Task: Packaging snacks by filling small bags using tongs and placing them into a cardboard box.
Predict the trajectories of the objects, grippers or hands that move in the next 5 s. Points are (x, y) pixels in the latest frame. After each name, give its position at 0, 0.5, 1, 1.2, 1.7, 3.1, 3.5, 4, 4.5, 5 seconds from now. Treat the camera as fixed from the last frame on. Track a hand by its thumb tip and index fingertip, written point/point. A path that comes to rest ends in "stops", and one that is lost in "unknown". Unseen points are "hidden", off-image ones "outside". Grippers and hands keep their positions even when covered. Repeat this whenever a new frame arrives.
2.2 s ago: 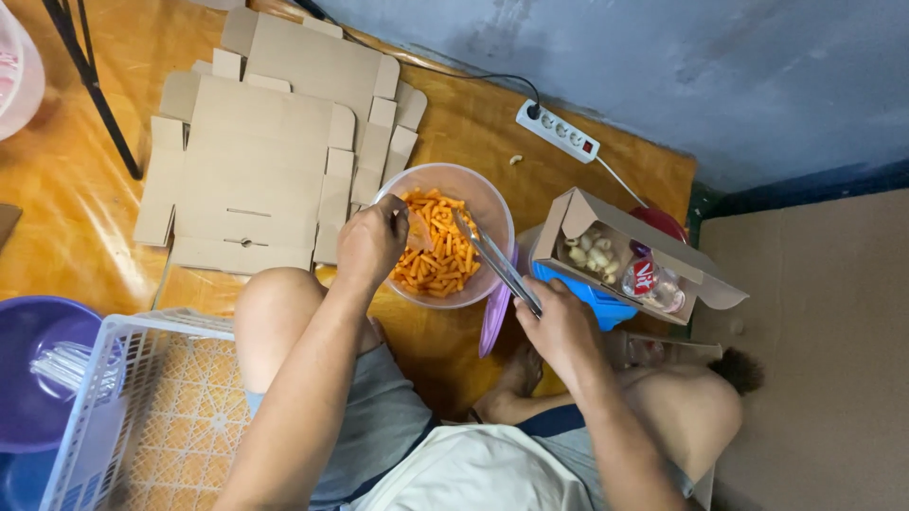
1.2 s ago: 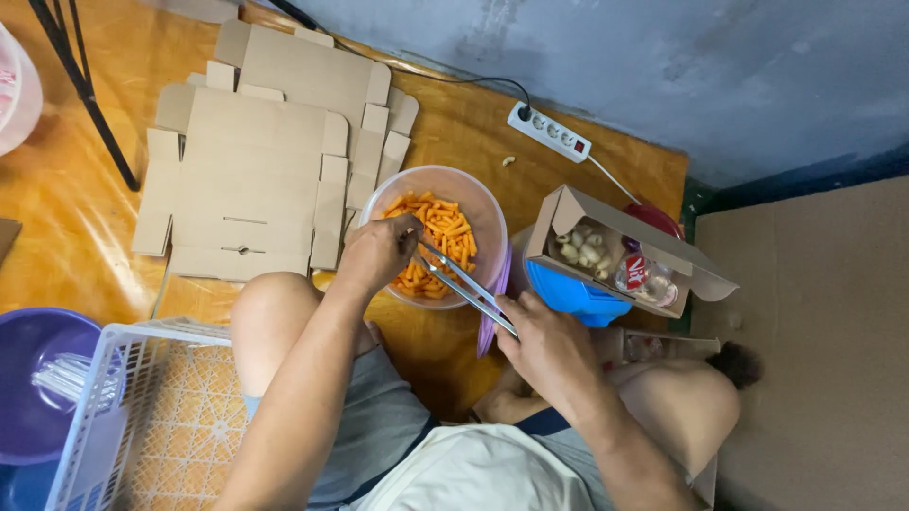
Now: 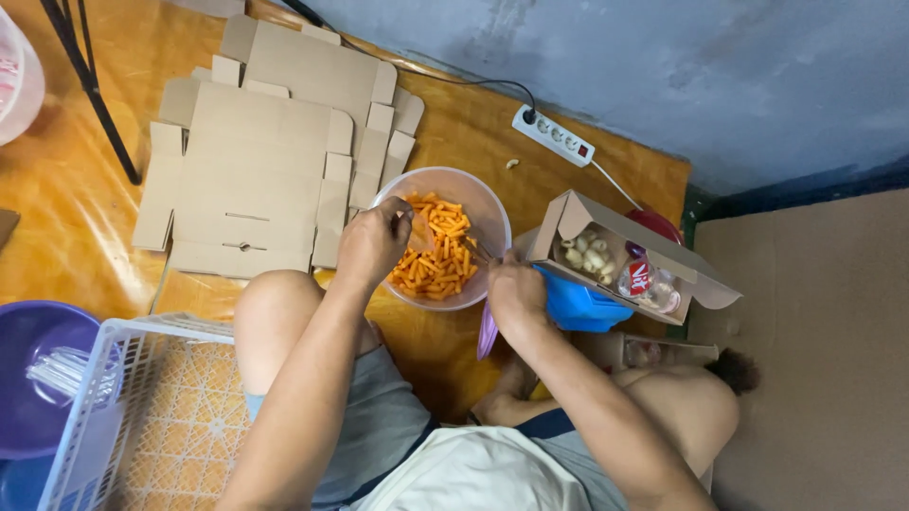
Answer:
metal tongs: (481, 254) (486, 260) (495, 297) (499, 291) (513, 276) (489, 263) (495, 294) (499, 295) (488, 295) (487, 286)
right hand: (503, 274)/(501, 272) (510, 297)/(508, 274) (532, 340)/(521, 307) (539, 341)/(528, 303) (538, 317)/(543, 292) (516, 307)/(516, 280) (535, 339)/(521, 307) (537, 343)/(534, 305) (523, 335)/(522, 300) (514, 323)/(517, 291)

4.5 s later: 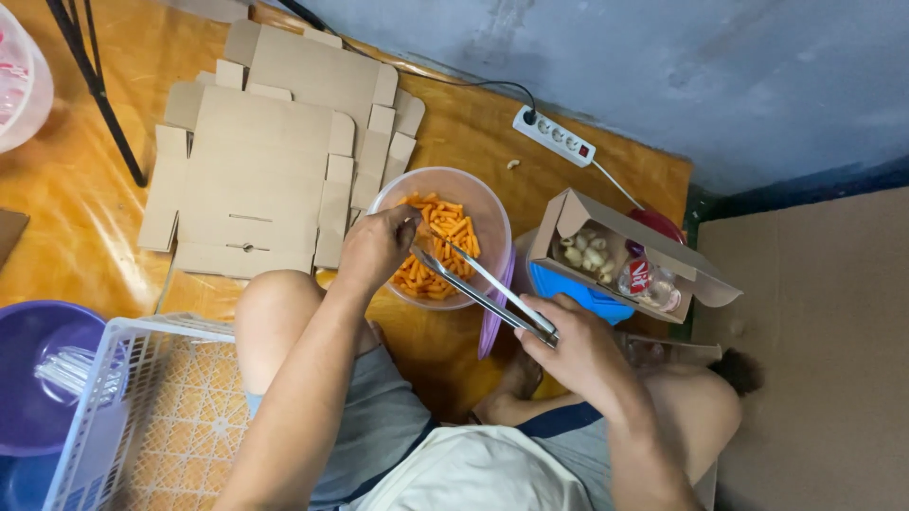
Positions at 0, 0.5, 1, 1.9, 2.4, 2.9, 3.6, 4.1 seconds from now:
metal tongs: (487, 292) (487, 284) (514, 250) (453, 256) (458, 260) (509, 280) (500, 295) (495, 285)
small clear snack bag: (423, 234) (429, 240) (420, 232) (416, 215) (419, 216) (419, 221) (421, 226) (412, 211)
left hand: (409, 228)/(417, 219) (416, 230)/(423, 223) (407, 215)/(403, 216) (396, 203)/(398, 200) (403, 206)/(405, 203) (403, 211)/(405, 208) (407, 217)/(410, 214) (395, 200)/(398, 194)
right hand: (522, 333)/(521, 298) (514, 321)/(516, 289) (546, 316)/(544, 288) (464, 293)/(476, 279) (473, 291)/(478, 278) (540, 330)/(539, 303) (534, 345)/(534, 311) (515, 317)/(525, 292)

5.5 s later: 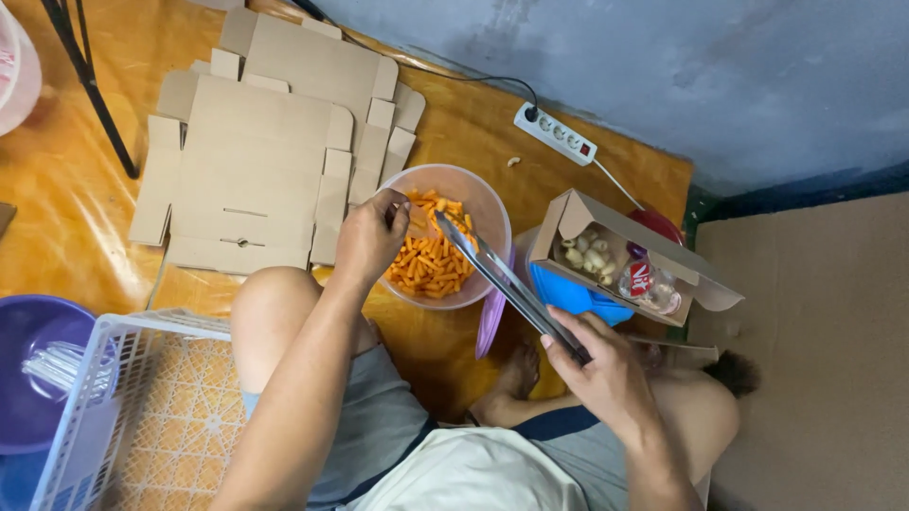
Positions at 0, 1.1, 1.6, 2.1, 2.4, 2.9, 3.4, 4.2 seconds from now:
metal tongs: (511, 287) (507, 286) (509, 285) (507, 162) (577, 164) (610, 163) (588, 171) (847, 316)
small clear snack bag: (420, 221) (424, 223) (426, 223) (472, 254) (500, 279) (517, 299) (519, 321) (609, 263)
left hand: (404, 208)/(406, 207) (408, 212)/(410, 206) (414, 215)/(416, 211) (447, 227)/(448, 233) (486, 240)/(489, 234) (494, 255)/(491, 252) (494, 281)/(492, 278) (582, 250)/(573, 250)
right hand: (548, 341)/(549, 307) (538, 334)/(544, 299) (542, 333)/(546, 298) (489, 260)/(500, 253) (529, 252)/(528, 254) (548, 253)/(544, 258) (537, 272)/(538, 273) (713, 348)/(701, 342)

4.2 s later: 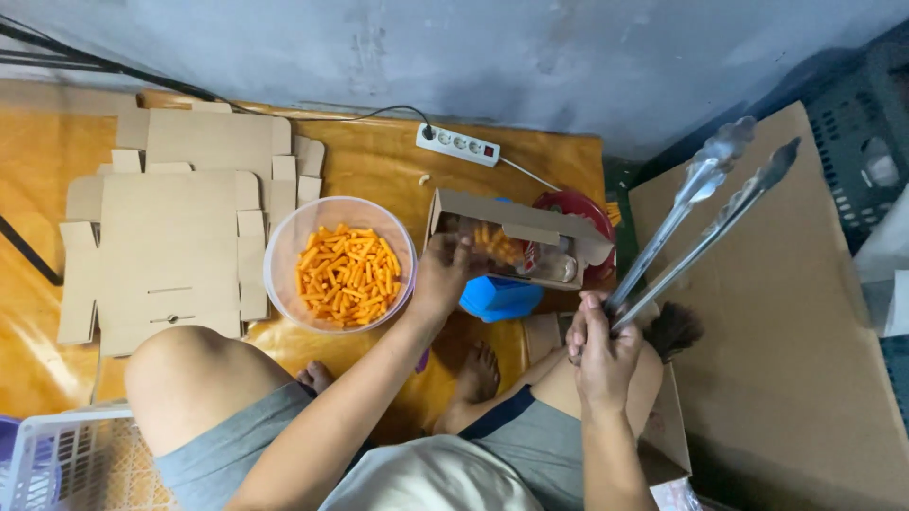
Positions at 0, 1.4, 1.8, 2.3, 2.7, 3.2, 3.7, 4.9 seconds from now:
metal tongs: (690, 234) (652, 245) (638, 243) (690, 277) (686, 246) (680, 204) (655, 199) (615, 216)
left hand: (467, 241)/(464, 243) (475, 263)/(484, 239) (514, 278)/(503, 255) (327, 321)/(338, 312) (68, 363)/(88, 351) (404, 243)/(405, 229) (453, 236)/(432, 192) (500, 272)/(499, 255)
right hand: (592, 298)/(583, 295) (577, 305)/(570, 303) (573, 303)/(565, 301) (658, 280)/(660, 276) (653, 219)/(646, 242) (634, 226)/(627, 241) (614, 221)/(613, 246) (580, 250)/(589, 260)

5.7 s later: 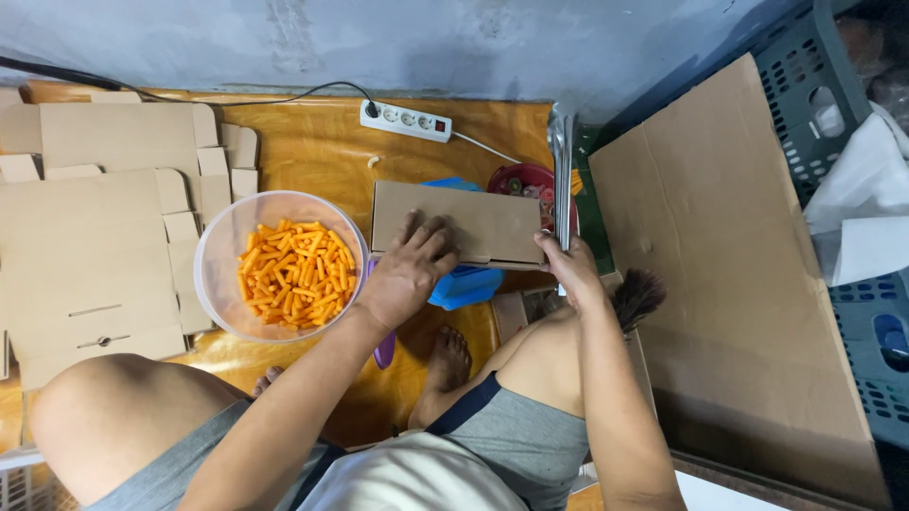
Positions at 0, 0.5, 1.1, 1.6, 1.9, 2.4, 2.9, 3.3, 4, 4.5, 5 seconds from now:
metal tongs: (561, 192) (548, 197) (567, 188) (548, 231) (544, 250) (537, 231) (558, 239) (559, 227) (535, 217) (565, 233) (413, 218)
folded cardboard snack box: (459, 224) (458, 225) (436, 216) outside outside outside (127, 499) (127, 499) (127, 499) (127, 499) hidden
flat cardboard box blank: (85, 270) (85, 270) (85, 270) (85, 270) (85, 270) (85, 270) (85, 270) (108, 262) (102, 261) (36, 254) (41, 85)
left hand: (451, 263)/(459, 256) (446, 272)/(453, 262) (446, 242)/(404, 232) outside outside outside/(161, 490) (5, 449)/(21, 452) (116, 343)/(109, 378) (104, 345)/(113, 361) outside/(26, 300) outside
right hand: (531, 229)/(546, 237) (512, 222)/(542, 230) (489, 221)/(518, 225) (514, 236)/(499, 248) (526, 234)/(506, 253) (502, 250)/(490, 263) (517, 252)/(511, 267) (516, 254)/(514, 265) (499, 255)/(492, 270) (512, 290)/(507, 303) (378, 301)/(402, 295)

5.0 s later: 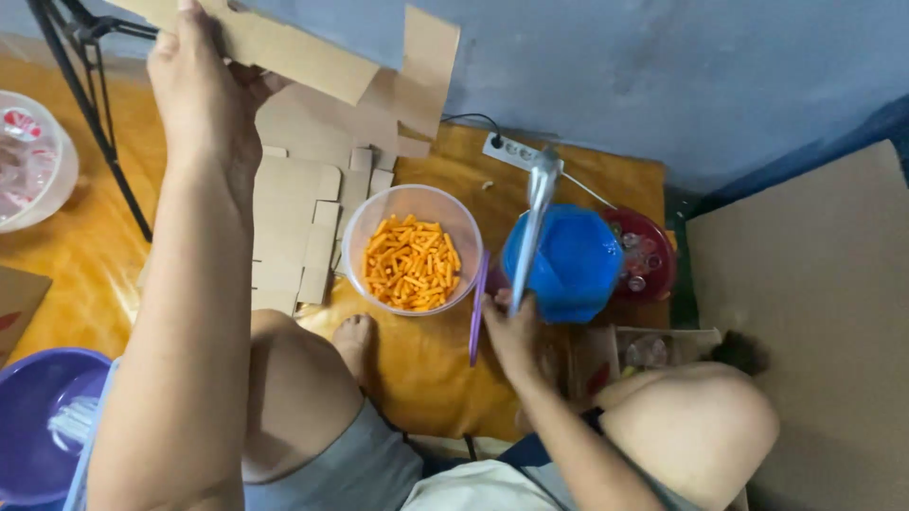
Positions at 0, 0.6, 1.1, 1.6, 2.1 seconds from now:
metal tongs: (533, 227) (534, 247) (347, 312) (302, 266) (457, 292)
flat cardboard box blank: (320, 64) (298, 58) (173, 48) (191, 47) (289, 38)
round purple lid: (479, 308) (483, 295) (432, 264) (410, 245) (412, 246)
left hand: (188, 3)/(219, 15) (212, 16)/(243, 22) (73, 20)/(99, 7) (105, 12)/(139, 16) outside
right hand: (486, 296)/(506, 297) (479, 300)/(496, 299) (385, 315)/(398, 307) (361, 301)/(367, 283) (504, 341)/(514, 338)

